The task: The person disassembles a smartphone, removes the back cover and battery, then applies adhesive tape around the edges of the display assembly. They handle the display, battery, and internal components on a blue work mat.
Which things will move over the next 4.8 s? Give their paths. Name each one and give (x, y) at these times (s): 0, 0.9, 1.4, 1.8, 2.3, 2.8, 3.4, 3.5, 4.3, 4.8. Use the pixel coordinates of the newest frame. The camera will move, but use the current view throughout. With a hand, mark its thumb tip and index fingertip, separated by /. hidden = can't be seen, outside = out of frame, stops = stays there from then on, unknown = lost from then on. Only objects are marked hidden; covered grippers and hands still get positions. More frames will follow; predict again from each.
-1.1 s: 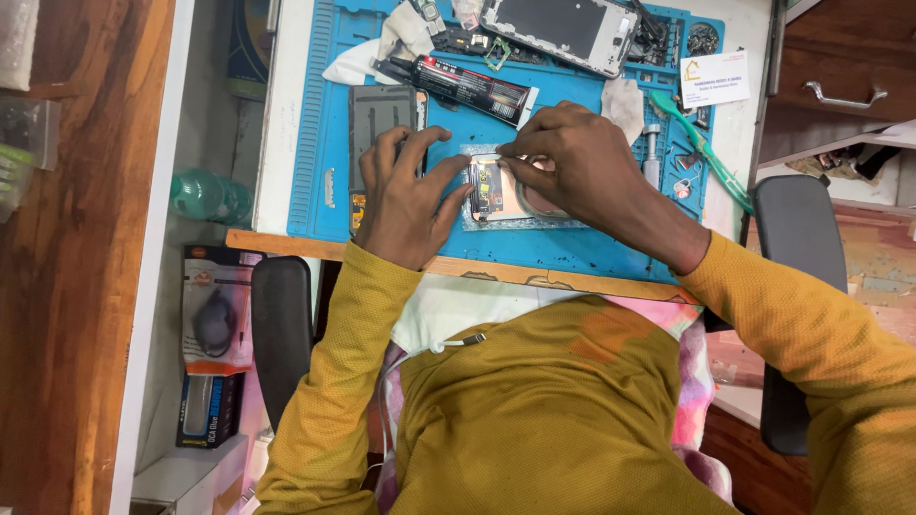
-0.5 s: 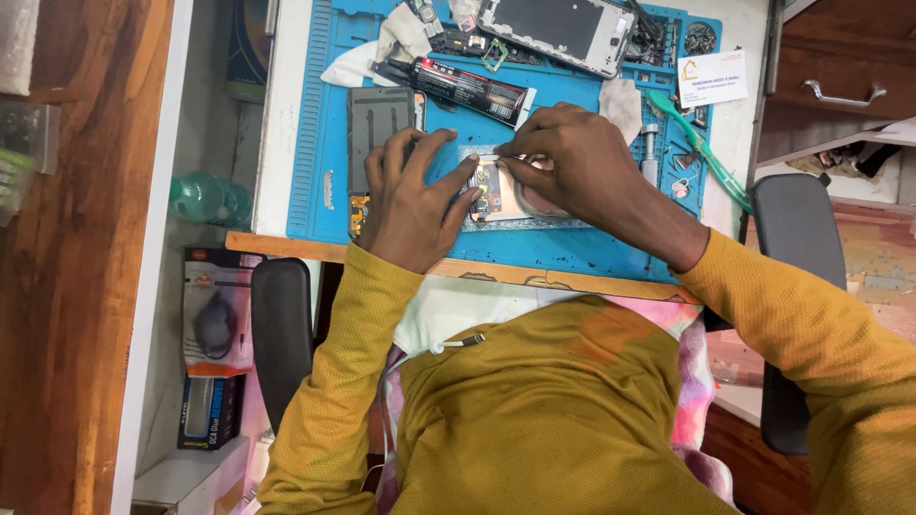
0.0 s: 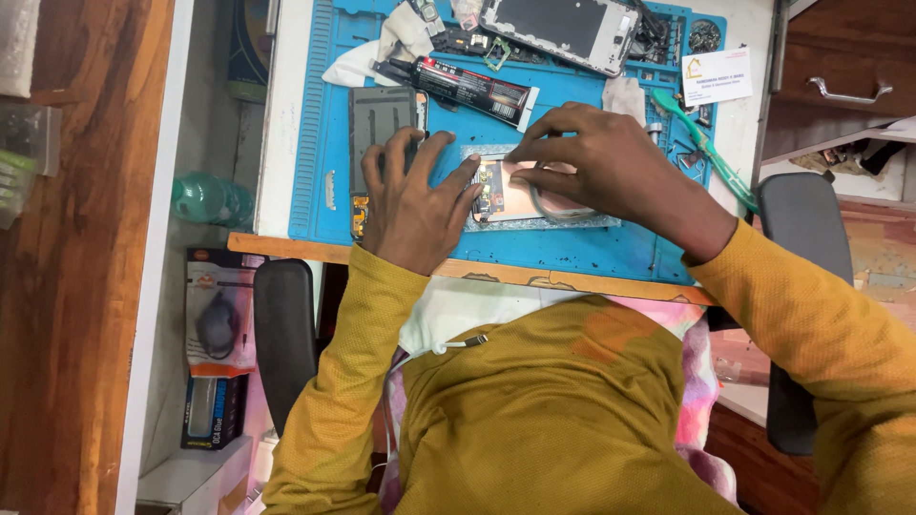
thin roll of adhesive tape: (565, 192) (564, 193) (564, 193) (564, 195) (564, 194) (587, 205) (586, 204) (585, 204) (587, 205) (609, 197)
left hand: (474, 189)/(471, 163) (472, 190)/(471, 163) (472, 190)/(471, 164) (475, 191)/(472, 162) (480, 194)/(483, 159) (481, 193)/(483, 163) (485, 199)/(478, 165) (485, 197)/(479, 164) (490, 198)/(480, 163) (533, 219)/(507, 159)
right hand: (521, 180)/(517, 160) (520, 183)/(518, 162) (520, 182)/(519, 162) (521, 184)/(517, 163) (519, 186)/(515, 159) (545, 179)/(538, 163) (543, 179)/(536, 163) (543, 180)/(536, 162) (544, 178)/(538, 163) (559, 176)/(551, 155)

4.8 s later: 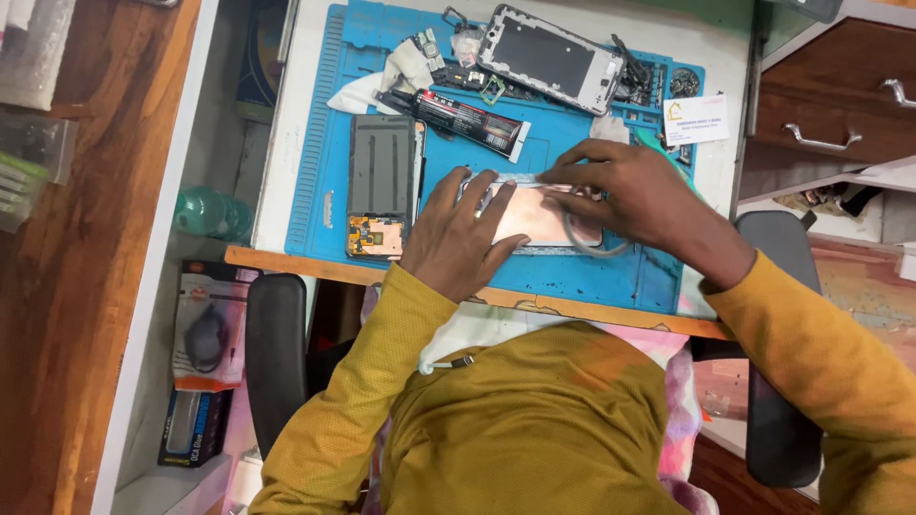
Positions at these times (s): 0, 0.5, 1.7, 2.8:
thin roll of adhesive tape: (598, 225) (624, 229) (628, 230) (637, 221)
left hand: (526, 242)/(504, 185) (530, 250)/(504, 186) (529, 249)/(506, 186) (554, 259)/(538, 182)
right hand: (552, 204)/(544, 183) (575, 213)/(559, 188) (578, 217)/(563, 190) (594, 209)/(580, 185)

